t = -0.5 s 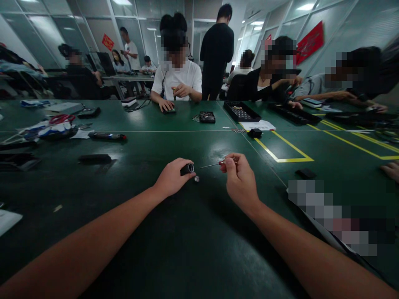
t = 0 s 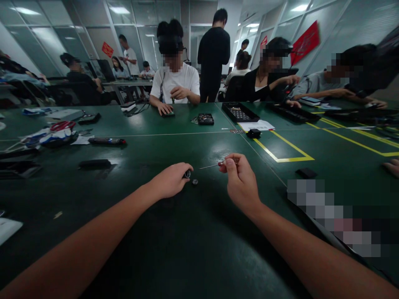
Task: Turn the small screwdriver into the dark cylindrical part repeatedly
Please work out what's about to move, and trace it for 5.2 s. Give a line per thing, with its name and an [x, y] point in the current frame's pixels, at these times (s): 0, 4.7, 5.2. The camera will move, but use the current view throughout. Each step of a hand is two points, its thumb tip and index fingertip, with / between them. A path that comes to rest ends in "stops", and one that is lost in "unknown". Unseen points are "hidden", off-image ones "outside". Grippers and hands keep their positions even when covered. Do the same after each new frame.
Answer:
dark cylindrical flashlight body: [186, 174] hidden [33, 173]

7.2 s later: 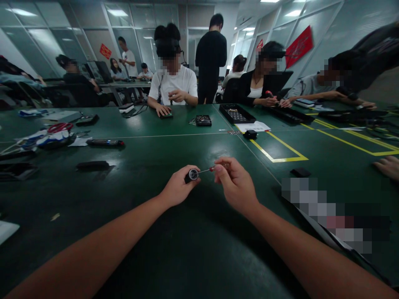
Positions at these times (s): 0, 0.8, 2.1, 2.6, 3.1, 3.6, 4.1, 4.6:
right hand: [216, 166]/[212, 165] [218, 164]/[211, 169] [218, 165]/[213, 164] [228, 154]/[224, 160] [221, 160]/[216, 165] [217, 164]/[212, 166] stops

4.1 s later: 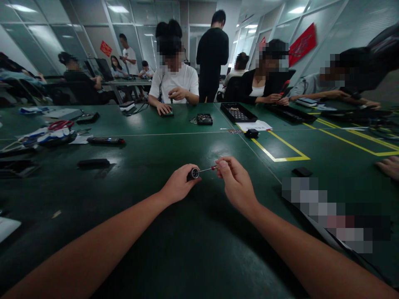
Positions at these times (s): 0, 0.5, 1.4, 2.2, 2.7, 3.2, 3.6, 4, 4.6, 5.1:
right hand: [220, 162]/[214, 166] [219, 162]/[214, 167] [223, 159]/[219, 162] [227, 157]/[222, 161] [225, 158]/[221, 163] [222, 160]/[219, 163] [225, 159]/[221, 163] [220, 162]/[217, 164] [223, 160]/[220, 163] [224, 160]/[221, 162]

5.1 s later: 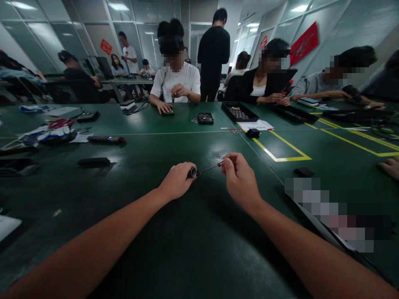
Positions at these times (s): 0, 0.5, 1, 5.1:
small round metal insert: [197, 173] [196, 163] hidden hidden
left hand: [194, 176]/[196, 172] [197, 174]/[191, 173] [199, 164]/[197, 162] unknown

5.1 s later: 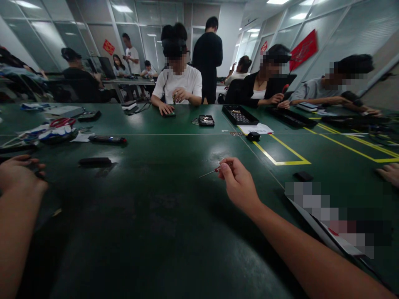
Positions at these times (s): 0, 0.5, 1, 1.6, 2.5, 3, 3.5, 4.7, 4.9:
small red-handled screwdriver: [216, 169] [218, 170] [219, 168] [223, 162] [224, 166] [223, 165] [219, 170] stops
dark cylindrical flashlight body: hidden hidden hidden [165, 164] [197, 173] stops
right hand: [222, 164]/[219, 167] [223, 164]/[220, 167] [225, 162]/[221, 165] [224, 162]/[223, 159] [230, 161]/[226, 161] [228, 161]/[226, 162] [223, 166]/[219, 170] [226, 164]/[220, 165] [226, 164]/[221, 166]

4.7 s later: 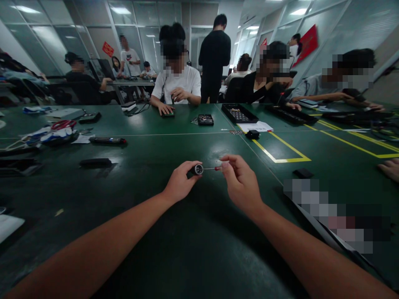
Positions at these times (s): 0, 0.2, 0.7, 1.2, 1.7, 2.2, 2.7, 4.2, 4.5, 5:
right hand: [223, 162]/[218, 163] [223, 162]/[218, 164] [224, 161]/[220, 162] [232, 152]/[229, 158] [227, 156]/[222, 161] [227, 157]/[223, 160] [230, 154]/[227, 159] [226, 157]/[219, 166] [225, 160]/[221, 162] [225, 160]/[221, 161]

